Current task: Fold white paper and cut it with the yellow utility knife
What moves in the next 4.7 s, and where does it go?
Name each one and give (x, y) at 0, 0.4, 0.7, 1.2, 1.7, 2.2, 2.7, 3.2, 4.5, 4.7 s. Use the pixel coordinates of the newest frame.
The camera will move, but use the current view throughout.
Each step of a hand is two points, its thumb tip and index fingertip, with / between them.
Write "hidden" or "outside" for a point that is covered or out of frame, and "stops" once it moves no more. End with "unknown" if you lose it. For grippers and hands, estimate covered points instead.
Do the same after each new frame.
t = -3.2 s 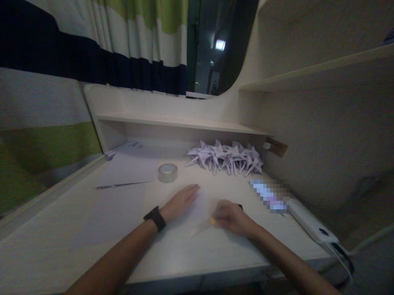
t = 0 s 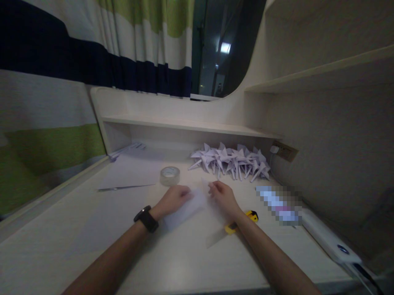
white paper strip: (186, 207) (193, 199) (198, 193) (200, 187) (199, 189) (192, 193) (191, 198) (195, 201) (190, 206) (191, 205)
left hand: (193, 195)/(189, 202) (192, 187)/(192, 194) (196, 195)/(196, 196) (195, 202)/(194, 198) (192, 193)/(191, 192) (186, 190)/(187, 193) (185, 191)/(184, 197) (192, 202)/(192, 206) (187, 208)/(189, 208) (188, 209)/(188, 209)
right hand: (210, 184)/(209, 188) (200, 194)/(202, 197) (205, 189)/(207, 192) (202, 194)/(205, 194) (199, 196)/(203, 197) (204, 197)/(202, 190) (203, 199)/(200, 201) (201, 199)/(199, 199) (198, 208)/(196, 210) (198, 209)/(197, 210)

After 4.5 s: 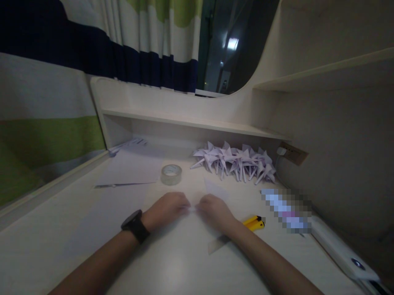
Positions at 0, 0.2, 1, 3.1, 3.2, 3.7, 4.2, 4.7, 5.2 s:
left hand: (189, 209)/(190, 210) (190, 211)/(190, 211) (184, 208)/(184, 210) (181, 204)/(185, 210) (182, 203)/(185, 208) (184, 204)/(185, 209) stops
right hand: (200, 210)/(198, 211) (200, 210)/(198, 212) (200, 211)/(197, 213) (206, 205)/(200, 208) (206, 205)/(200, 208) (205, 204)/(199, 206) (205, 204)/(200, 206) (203, 206)/(203, 209) (203, 206)/(200, 207)

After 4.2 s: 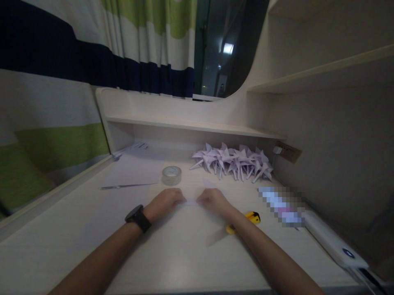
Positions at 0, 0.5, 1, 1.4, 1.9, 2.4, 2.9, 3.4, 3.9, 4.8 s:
left hand: (183, 200)/(185, 206) (185, 202)/(187, 206) (185, 202)/(189, 204) (185, 201)/(189, 204) (186, 203)/(185, 206) (183, 203)/(185, 204) (184, 202)/(185, 205) (181, 203)/(181, 209) (178, 206)/(181, 210) (175, 203)/(177, 208)

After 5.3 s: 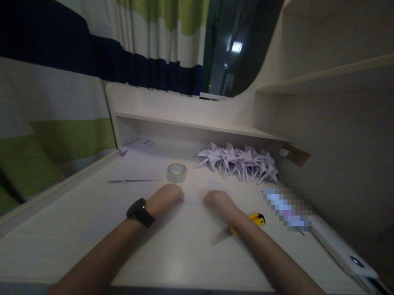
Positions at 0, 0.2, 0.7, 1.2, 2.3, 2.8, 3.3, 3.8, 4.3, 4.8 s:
left hand: (178, 199)/(177, 205) (183, 201)/(181, 204) (186, 201)/(187, 206) (188, 202)/(188, 207) (187, 202)/(185, 206) (189, 202)/(189, 203) (190, 200)/(192, 205) (189, 201)/(190, 205) (192, 199)/(191, 201) (191, 200)/(189, 201)

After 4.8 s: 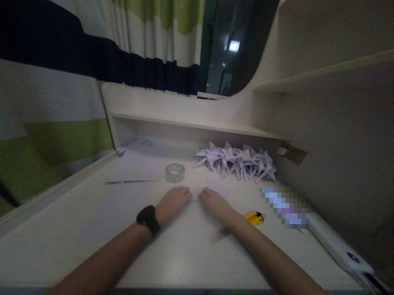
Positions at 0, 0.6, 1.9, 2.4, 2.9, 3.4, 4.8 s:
white paper strip: (195, 196) (198, 197) (199, 195) (201, 193) (201, 195) (202, 193) (191, 183)
left hand: (189, 200)/(188, 201) (192, 201)/(192, 200) (197, 197)/(195, 206) (200, 198)/(205, 200) (200, 196)/(196, 211) (199, 197)/(199, 208) (194, 185)/(195, 192)
right hand: (205, 202)/(201, 201) (205, 201)/(198, 196) (203, 193)/(203, 192) (206, 187)/(205, 190) (206, 187)/(206, 192) (205, 187)/(204, 193) (190, 175)/(194, 183)

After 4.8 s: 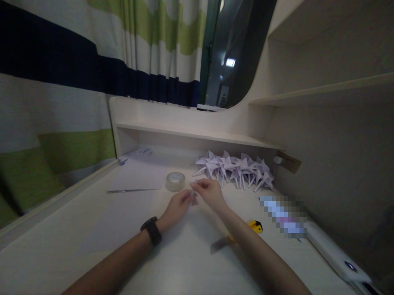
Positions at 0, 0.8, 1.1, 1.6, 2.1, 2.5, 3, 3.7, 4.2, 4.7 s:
white paper strip: (192, 192) (190, 193) (190, 193) (191, 189) (193, 191) (199, 198) (199, 200) (198, 202) stops
left hand: (195, 194)/(195, 201) (193, 199)/(191, 204) (193, 198)/(193, 202) (191, 192)/(192, 198) (193, 194)/(193, 201) (199, 204)/(201, 203) (198, 204)/(202, 204) (197, 205)/(194, 210) stops
right hand: (191, 184)/(195, 191) (190, 186)/(186, 180) (189, 187)/(187, 181) (193, 179)/(194, 176) (194, 183)/(197, 181) (201, 193)/(202, 191) (201, 194)/(202, 194) (200, 200)/(201, 198) (199, 202)/(200, 201) (198, 203)/(198, 204)

